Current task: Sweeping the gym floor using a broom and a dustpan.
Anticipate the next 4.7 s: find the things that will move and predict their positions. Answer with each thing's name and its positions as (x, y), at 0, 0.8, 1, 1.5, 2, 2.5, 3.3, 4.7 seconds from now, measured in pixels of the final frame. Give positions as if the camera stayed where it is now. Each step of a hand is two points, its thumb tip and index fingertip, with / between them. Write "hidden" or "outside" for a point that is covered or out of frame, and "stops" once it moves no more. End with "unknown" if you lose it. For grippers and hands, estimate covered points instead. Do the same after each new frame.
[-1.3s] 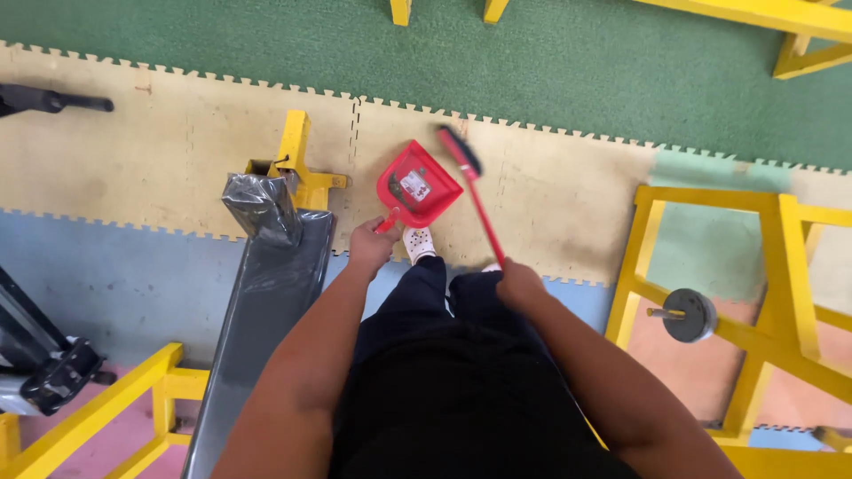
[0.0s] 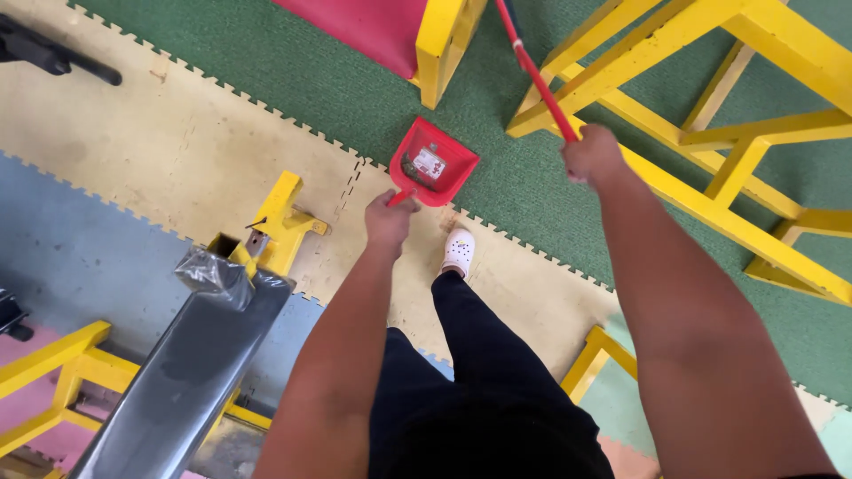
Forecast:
red long-handled dustpan: (433, 162) (450, 152) (452, 153) (447, 133) (456, 116) (459, 109) (457, 115) (395, 109)
red broom with black bristles: (528, 64) (541, 176) (547, 136) (542, 91) outside (501, 114) outside (489, 192)
left hand: (412, 201)/(403, 192) (429, 181)/(416, 174) (427, 181)/(411, 176) (449, 178)/(438, 161) (450, 176)/(447, 178) (454, 171)/(448, 171) (450, 176)/(445, 177) (380, 157)/(371, 152)
right hand: (563, 148)/(568, 146) (618, 247)/(611, 227) (614, 207)/(612, 198) (593, 163)/(597, 159) (624, 87)/(624, 85) (495, 206)/(503, 202) (565, 86)/(572, 80) (460, 270)/(479, 250)

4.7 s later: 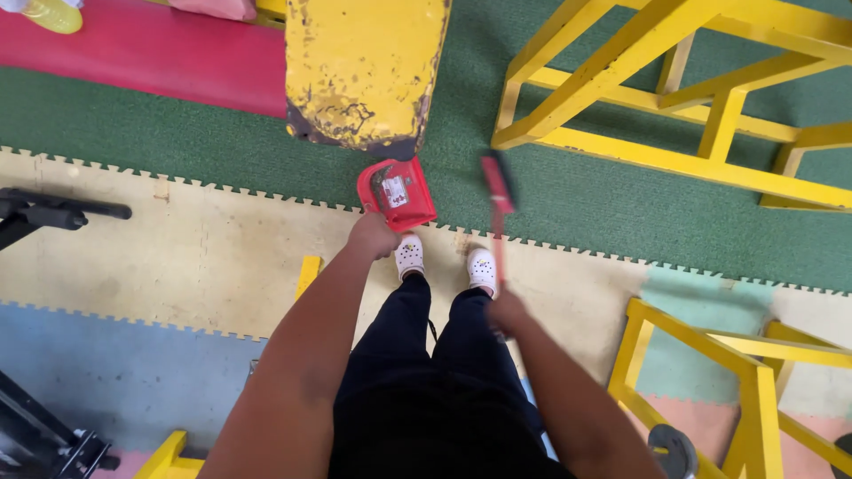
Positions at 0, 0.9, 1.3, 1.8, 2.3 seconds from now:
red long-handled dustpan: (398, 194) (389, 192) (398, 209) (445, 170) (448, 176)
red broom with black bristles: (499, 229) (458, 246) (509, 188) (516, 26) (539, 176)
left hand: (398, 240)/(388, 237) (389, 242)/(378, 232) (389, 251)/(386, 247) (475, 232)/(464, 228) (485, 211)/(476, 212)
right hand: (495, 309)/(506, 283) (469, 317)/(471, 290) (550, 275)/(553, 246) (548, 94)/(546, 87) (622, 197)/(602, 189)

